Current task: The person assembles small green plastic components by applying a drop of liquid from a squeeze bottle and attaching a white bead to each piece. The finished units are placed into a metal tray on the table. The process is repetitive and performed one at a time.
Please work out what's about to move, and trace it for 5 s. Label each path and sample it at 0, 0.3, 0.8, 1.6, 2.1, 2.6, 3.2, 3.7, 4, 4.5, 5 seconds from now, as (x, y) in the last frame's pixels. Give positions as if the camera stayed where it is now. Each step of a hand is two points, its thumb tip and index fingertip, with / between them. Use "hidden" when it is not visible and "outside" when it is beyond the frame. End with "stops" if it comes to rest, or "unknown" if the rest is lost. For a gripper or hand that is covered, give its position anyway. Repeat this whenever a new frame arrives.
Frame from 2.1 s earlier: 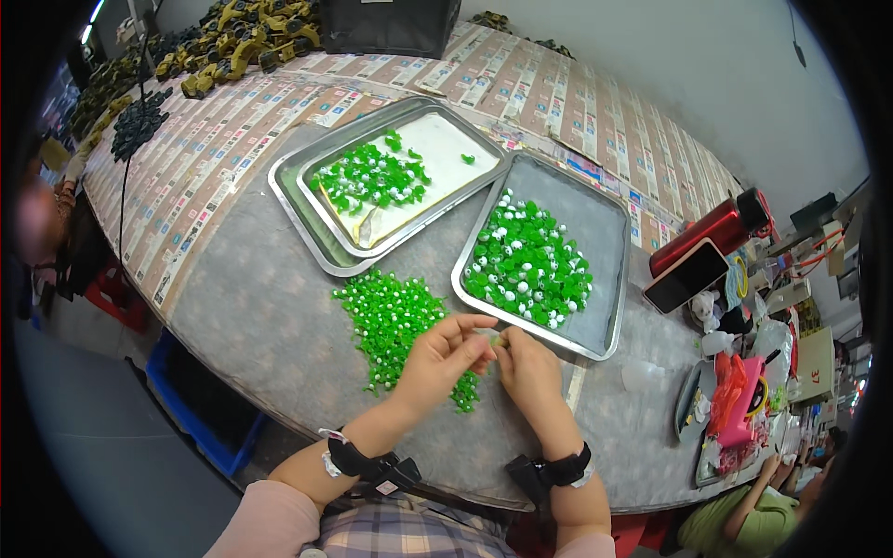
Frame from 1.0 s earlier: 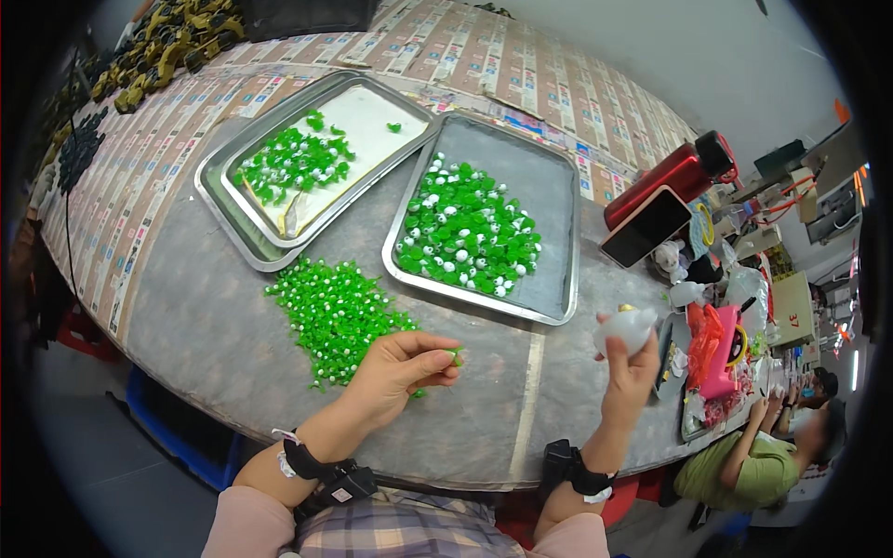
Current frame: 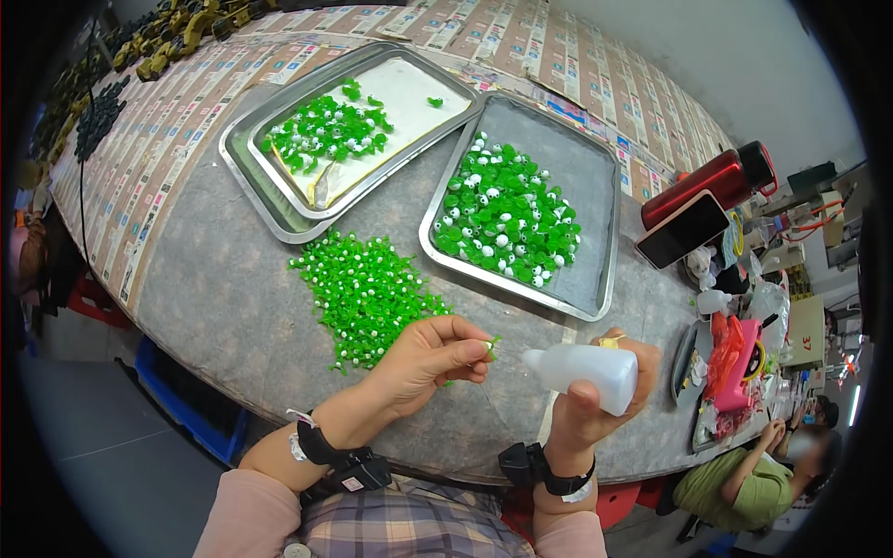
translucent squeeze bottle: (586, 374) (603, 371) (606, 378) (654, 328) (636, 346) stops
small green plastic stem piece: (491, 347) (491, 343) (489, 345) (492, 348) (503, 362) (505, 373) (496, 375) (497, 397) (514, 405) (698, 302) hidden
left hand: (479, 346)/(481, 342) (475, 342)/(477, 340) (478, 349)/(482, 340) (478, 355)/(481, 343) (485, 366)/(492, 356) (487, 364)/(498, 362) (478, 354)/(491, 362) (436, 314)/(451, 318) (448, 318)/(445, 326) (403, 280)/(400, 342) (380, 273)/(387, 347)
right hand: (577, 396)/(611, 350) (607, 394)/(627, 349) (617, 399)/(628, 361) (646, 333)/(665, 317) (608, 370)/(630, 349) (515, 379)/(527, 373) (514, 394)/(511, 391) (510, 418)/(505, 421) (533, 420)/(531, 424) (701, 304)/(706, 305) (706, 309)/(708, 309)

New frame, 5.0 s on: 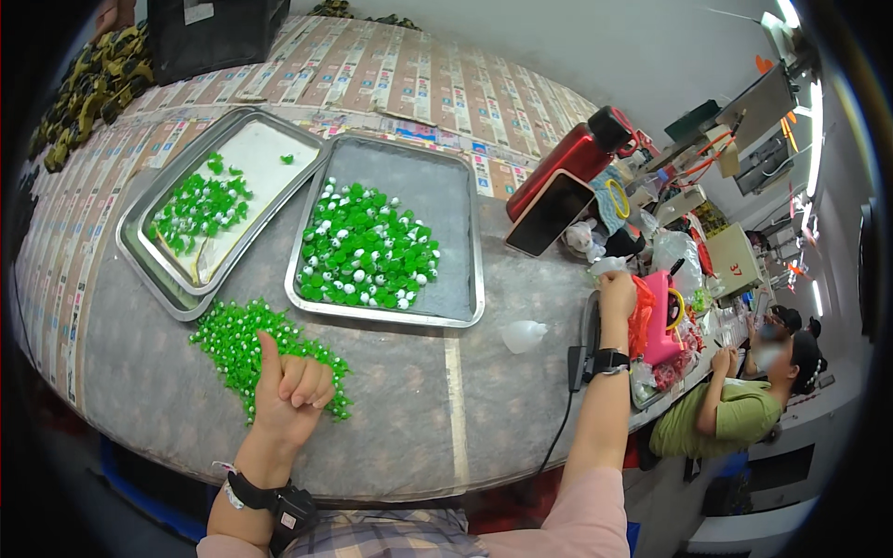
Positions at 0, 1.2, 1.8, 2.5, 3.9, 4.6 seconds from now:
translucent squeeze bottle: (522, 336) (522, 336) (522, 336) (522, 336) (522, 336) (493, 365)
left hand: (256, 332)/(279, 395) (284, 339)/(294, 387) (303, 363)/(300, 375) (284, 348)/(319, 347) (358, 384)/(365, 377) (356, 384)/(362, 377)
right hand: (604, 277)/(607, 277) (591, 276)/(594, 275) (596, 344)/(602, 330) (362, 412)/(361, 403) (536, 339)/(559, 308) (481, 400)/(520, 335)

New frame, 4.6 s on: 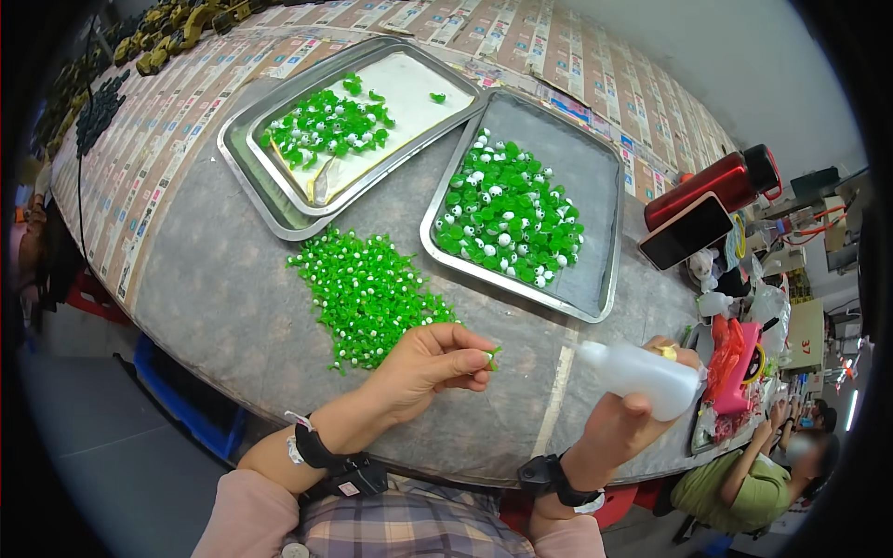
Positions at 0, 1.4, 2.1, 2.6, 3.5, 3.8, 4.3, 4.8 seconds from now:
translucent squeeze bottle: (645, 377) (607, 394) (671, 352) (644, 337) stops
right hand: (641, 412)/(666, 351) (603, 425)/(628, 371) (676, 362)/(682, 332) (669, 333)/(692, 323) (515, 351)/(512, 334) (502, 358)/(498, 341) (501, 367)/(509, 345) (502, 365)/(507, 345)

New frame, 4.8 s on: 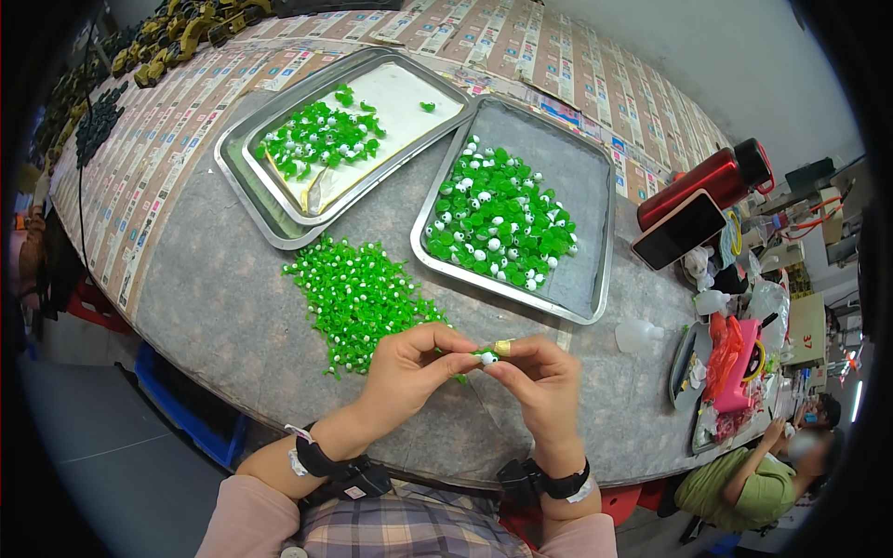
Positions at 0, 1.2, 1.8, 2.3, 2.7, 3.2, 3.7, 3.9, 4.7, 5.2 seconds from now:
translucent squeeze bottle: (636, 336) (636, 336) (636, 336) (659, 354) (587, 387) (581, 388) (598, 391) (587, 389) (638, 331) (637, 334)
small green plastic stem piece: hidden (509, 360) (472, 347) (477, 358) (477, 358) (478, 358) (477, 356) (478, 360) (474, 351) (469, 348)
left hand: (470, 361)/(472, 352) (477, 350)/(491, 337) (461, 347)/(475, 335) (462, 357)/(472, 351) (464, 360)/(465, 353) (466, 358)/(466, 356) (464, 359)/(466, 354) (466, 364)/(468, 353) (463, 353)/(462, 345) (459, 349)/(458, 341)
right hand: (493, 368)/(497, 348) (510, 367)/(519, 359) (686, 341)/(701, 328) (661, 377)/(670, 335) (578, 424)/(616, 362) (565, 415)/(610, 362) (600, 418)/(620, 370) (590, 416)/(613, 366) (634, 334)/(652, 317) (555, 256)/(573, 249)

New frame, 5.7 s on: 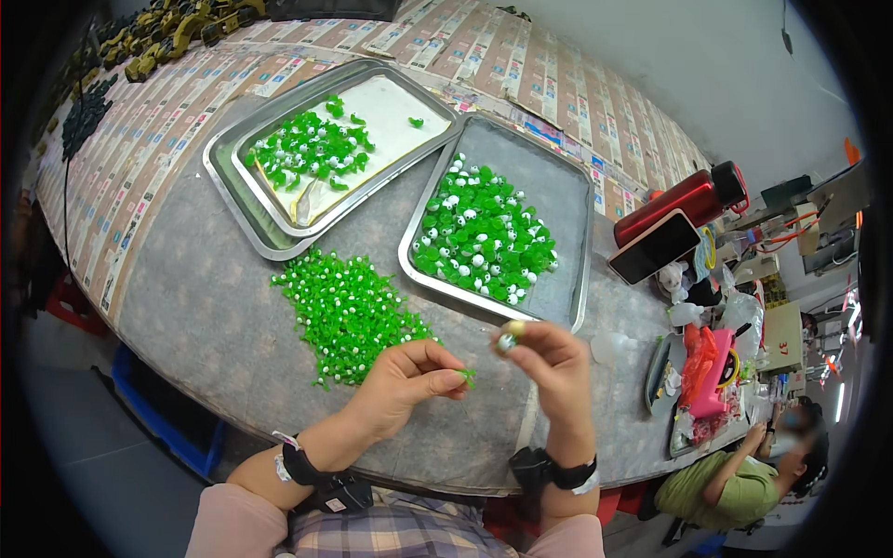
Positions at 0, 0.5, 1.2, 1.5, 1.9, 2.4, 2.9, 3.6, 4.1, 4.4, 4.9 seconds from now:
translucent squeeze bottle: (616, 347) (615, 350) (615, 350) (615, 350) (615, 350) (615, 350) (613, 346) (570, 389) (556, 386) (568, 383) (568, 387)
white bead with green leaves: (507, 342) (474, 367) (477, 369) (474, 371) hidden hidden hidden hidden hidden hidden hidden
left hand: (455, 376)/(456, 370) (451, 364)/(456, 359) (461, 378)/(459, 367) (459, 379)/(455, 370) (358, 206)/(343, 175) (459, 379)/(464, 367) (458, 366)/(467, 357) (450, 363)/(450, 357) (450, 364)/(451, 360) (451, 362)/(450, 363) (451, 364)/(453, 356)
right hand: (512, 352)/(511, 329) (481, 375)/(482, 353) (486, 374)/(483, 351) (480, 375)/(473, 355) (458, 370)/(463, 359) (472, 381)/(478, 373) (609, 348)/(630, 330) (565, 424)/(592, 367) (554, 410)/(573, 367) (572, 406)/(590, 363) (578, 406)/(588, 371)

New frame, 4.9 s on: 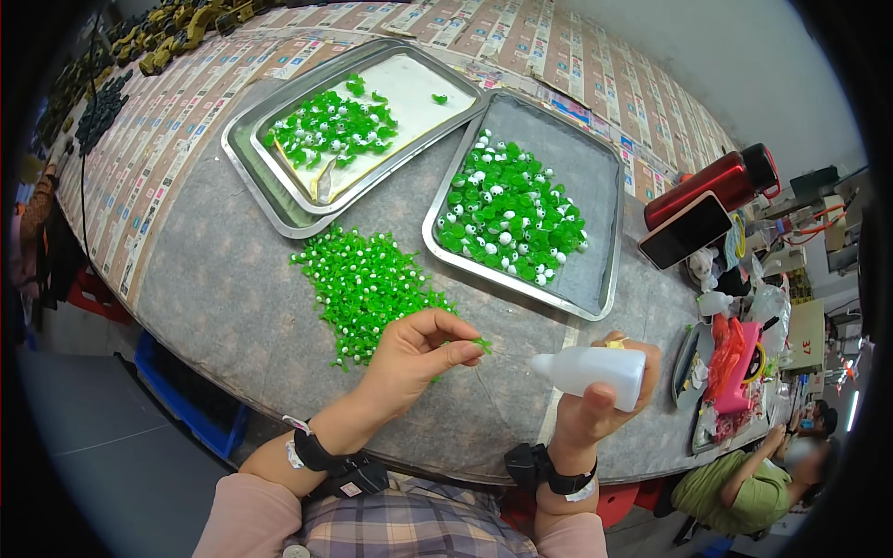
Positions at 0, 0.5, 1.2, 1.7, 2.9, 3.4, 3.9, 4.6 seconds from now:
translucent squeeze bottle: (594, 374) (663, 316) (646, 328) (636, 335) stops
white bead with green leaves: hidden hidden (559, 273) (517, 340) (493, 346) (493, 349) hidden hidden
left hand: (473, 347)/(474, 338) (465, 339)/(468, 328) (468, 338)/(470, 332) (472, 350)/(473, 343) (474, 349)/(474, 341) (478, 357)/(474, 351) (380, 200)/(368, 164) (465, 349)/(479, 332)
right hand: (605, 395)/(616, 358) (657, 322)/(678, 305) (566, 284)/(567, 270) (522, 353)/(528, 328) (498, 358)/(505, 339) (499, 353)/(492, 334) (476, 337)/(487, 328) (678, 349)/(698, 339)

